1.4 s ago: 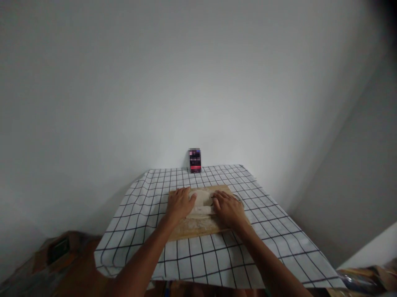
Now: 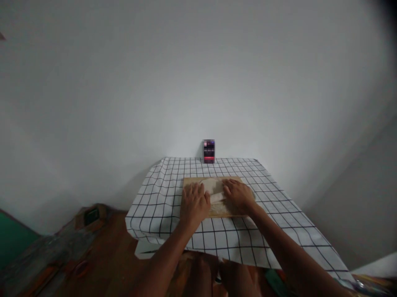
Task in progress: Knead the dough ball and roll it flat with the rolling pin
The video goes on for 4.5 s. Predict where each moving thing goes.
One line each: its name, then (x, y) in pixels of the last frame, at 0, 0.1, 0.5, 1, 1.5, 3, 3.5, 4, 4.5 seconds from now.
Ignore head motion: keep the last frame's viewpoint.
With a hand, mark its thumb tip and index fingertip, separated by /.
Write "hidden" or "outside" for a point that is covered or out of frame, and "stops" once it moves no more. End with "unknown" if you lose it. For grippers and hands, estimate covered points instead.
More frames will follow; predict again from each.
wooden rolling pin: (216, 197) (216, 197) (217, 198) (216, 196) (219, 200) (216, 201) (216, 186) (219, 196) (214, 184)
left hand: (207, 192)/(204, 184) (208, 194)/(203, 185) (213, 199)/(206, 189) (207, 184)/(204, 177) (210, 195)/(205, 184) (207, 193)/(207, 187) (208, 178)/(206, 173) (210, 193)/(210, 185) (206, 174)/(204, 174)
right hand: (226, 185)/(223, 183) (225, 185)/(222, 182) (224, 185)/(220, 184) (228, 187)/(224, 184) (230, 193)/(227, 186) (226, 196)/(229, 191) (225, 176)/(223, 176) (230, 191)/(225, 187) (219, 171)/(218, 169)

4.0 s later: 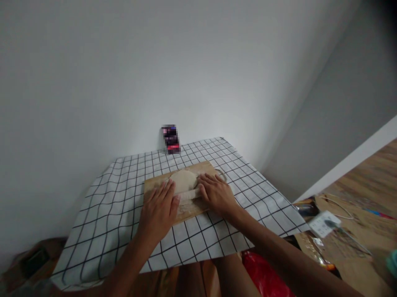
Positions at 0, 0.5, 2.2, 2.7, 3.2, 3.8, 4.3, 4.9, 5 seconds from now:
wooden rolling pin: (189, 195) (183, 179) (185, 198) (190, 203) (184, 194) (185, 182) (187, 181) (189, 186) (189, 183)
left hand: (176, 196)/(177, 184) (170, 172)/(168, 171) (175, 172)/(175, 171) (191, 163)/(182, 172) (177, 173)/(178, 176) (174, 171)/(172, 168) (175, 171)/(174, 168) (178, 181)/(177, 173) (176, 177)/(176, 172)
right hand: (200, 185)/(195, 180) (185, 163)/(184, 160) (192, 204)/(201, 195) (190, 209)/(200, 199) (193, 195)/(203, 192) (195, 166)/(195, 168) (199, 168)/(195, 167) (199, 174)/(197, 174) (196, 167)/(195, 170)

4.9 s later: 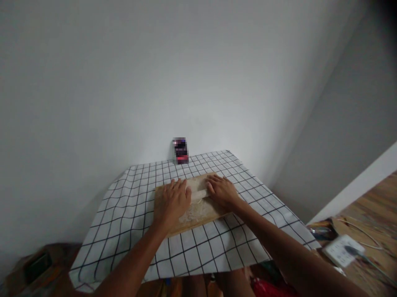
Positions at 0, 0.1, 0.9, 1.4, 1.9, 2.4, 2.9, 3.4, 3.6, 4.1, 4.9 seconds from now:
wooden rolling pin: (198, 195) (197, 191) (195, 186) (199, 192) (203, 203) (192, 197) (185, 189) (183, 185) (183, 185) (187, 188) (199, 198)
left hand: (187, 189)/(186, 182) (186, 185)/(185, 180) (183, 173)/(181, 178) (189, 186)/(186, 179) (194, 206)/(192, 194) (187, 201)/(183, 192) (184, 191)/(181, 185) (180, 185)/(178, 184) (180, 185)/(178, 184) (185, 192)/(181, 185) (195, 216)/(196, 198)
right hand: (208, 183)/(205, 183) (205, 177)/(203, 179) (201, 170)/(202, 174) (208, 182)/(206, 182) (207, 205)/(210, 196) (196, 186)/(197, 184) (180, 174)/(184, 175) (175, 172)/(180, 175) (176, 173)/(181, 174) (187, 173)/(188, 174) (205, 191)/(205, 189)

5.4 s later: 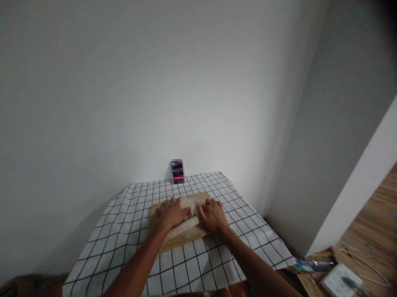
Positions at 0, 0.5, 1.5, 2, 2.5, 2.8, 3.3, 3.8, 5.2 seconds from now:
wooden rolling pin: (190, 223) (186, 222) (184, 224) (192, 207) (187, 214) (188, 213) (188, 204) (187, 204) (181, 204)
flattened pale dough: (187, 205) (186, 205) (181, 210) stops
left hand: (188, 208)/(180, 200) (191, 213)/(185, 198) (178, 203)/(175, 202) unknown
right hand: (197, 206)/(202, 214) (199, 205)/(202, 214) (200, 204)/(202, 215) (209, 194)/(205, 208) (204, 201)/(205, 208) (202, 204)/(204, 209) (193, 189)/(195, 193) (193, 192)/(193, 194) (188, 190)/(190, 194)

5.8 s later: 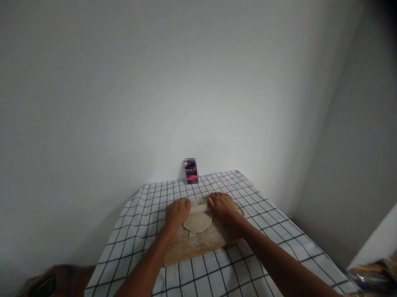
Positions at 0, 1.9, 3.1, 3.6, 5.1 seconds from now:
wooden rolling pin: (199, 209) (205, 221) (199, 202) (202, 207) (200, 202)
left hand: (187, 200)/(188, 204) (195, 222)/(195, 210) (194, 190)/(190, 198) (193, 200)/(193, 199) (196, 190)/(191, 198)
right hand: (209, 198)/(209, 202) (216, 220)/(211, 209) (209, 187)/(211, 193) (211, 199)/(211, 201) unknown

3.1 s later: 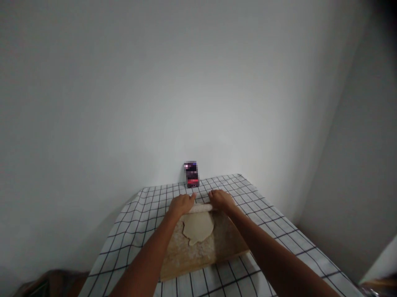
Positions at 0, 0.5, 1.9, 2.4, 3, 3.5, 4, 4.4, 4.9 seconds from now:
wooden rolling pin: (200, 208) (203, 214) (201, 208) (203, 210) (206, 233) (208, 231) (206, 215) (203, 210) (206, 218)
left hand: (195, 195)/(190, 204) (194, 206)/(193, 205) (197, 195)/(191, 203) (194, 202)/(192, 206) (199, 239)/(198, 224) (202, 230)/(201, 219) unknown
right hand: (210, 192)/(212, 199) (213, 206)/(213, 207) unknown

